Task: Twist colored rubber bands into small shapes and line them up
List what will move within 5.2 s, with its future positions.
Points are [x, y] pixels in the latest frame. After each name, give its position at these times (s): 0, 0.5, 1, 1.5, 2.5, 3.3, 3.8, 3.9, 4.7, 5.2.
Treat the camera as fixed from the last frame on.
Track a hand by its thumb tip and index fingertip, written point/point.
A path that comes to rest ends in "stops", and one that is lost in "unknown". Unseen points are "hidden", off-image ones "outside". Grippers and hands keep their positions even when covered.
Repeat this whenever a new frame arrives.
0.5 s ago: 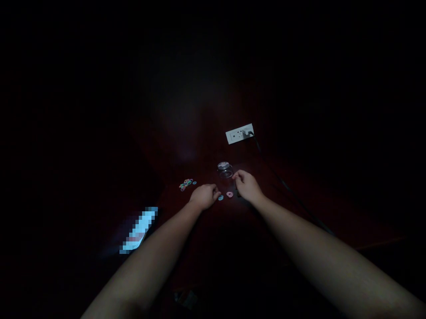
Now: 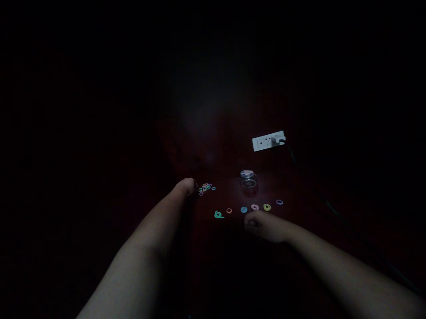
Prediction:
purple rubber band: hidden hidden [216, 189] [247, 206] [249, 209] stops
left hand: [197, 190]/[196, 191] [204, 192]/[199, 195] [216, 190]/[216, 189] [246, 208]/[246, 203] [247, 212]/[248, 211] [247, 213]/[248, 212] [244, 209]/[246, 210] [245, 210]/[246, 210] stops
right hand: [247, 227]/[249, 231] [249, 228]/[250, 231] [256, 206]/[255, 211] [248, 212]/[248, 211] [250, 212]/[248, 210] [250, 211]/[251, 212] [253, 205]/[254, 207] [252, 206]/[253, 210] [248, 211]/[249, 211] [250, 211]/[250, 210]

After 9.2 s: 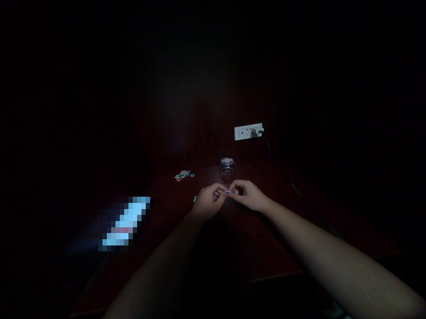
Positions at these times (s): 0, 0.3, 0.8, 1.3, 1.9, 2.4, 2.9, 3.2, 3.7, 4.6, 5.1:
right hand: [228, 197]/[230, 196] [229, 196]/[229, 196] [229, 196]/[231, 195] [228, 198]/[230, 196] [229, 192]/[230, 198] [229, 194]/[230, 196] [232, 191]/[231, 188] [232, 189]/[231, 193] [234, 188]/[233, 193] [230, 194]/[231, 197] [230, 197]/[229, 197]

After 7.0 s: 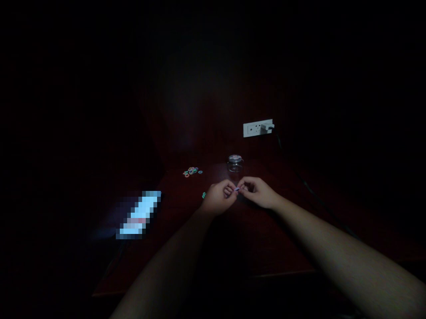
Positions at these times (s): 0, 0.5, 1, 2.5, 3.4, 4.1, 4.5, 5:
right hand: [239, 192]/[239, 192] [240, 193]/[242, 192] [239, 192]/[239, 192] [241, 189]/[241, 190] [240, 189]/[240, 191] [240, 192]/[242, 192] [243, 194]/[245, 193] [245, 196]/[247, 195]

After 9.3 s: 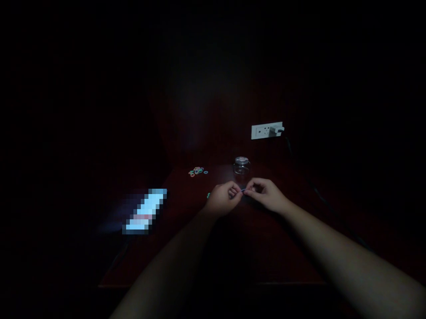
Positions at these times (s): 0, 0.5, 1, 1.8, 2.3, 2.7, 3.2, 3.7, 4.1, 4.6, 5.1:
purple rubber band: [243, 191] [273, 171] [269, 185] hidden hidden [270, 189] stops
light purple rubber band: hidden hidden hidden hidden hidden hidden hidden hidden [225, 184] [240, 196] [242, 199]
left hand: [241, 195]/[240, 195] [241, 194]/[240, 194] [241, 194]/[240, 193] [235, 192]/[235, 192] [205, 186]/[202, 183] [199, 184]/[201, 184] [207, 178]/[208, 174] [200, 178]/[201, 177] [223, 186]/[220, 182] [238, 199]/[238, 197] [240, 204]/[241, 202]
right hand: [245, 194]/[247, 193] [274, 171]/[277, 173] [272, 188]/[270, 186] [268, 189]/[266, 189] [256, 180]/[260, 189] [236, 212]/[244, 214] [238, 218]/[249, 219] [239, 217]/[250, 217] [235, 206]/[233, 202] [240, 201]/[239, 199] [241, 202]/[243, 200]

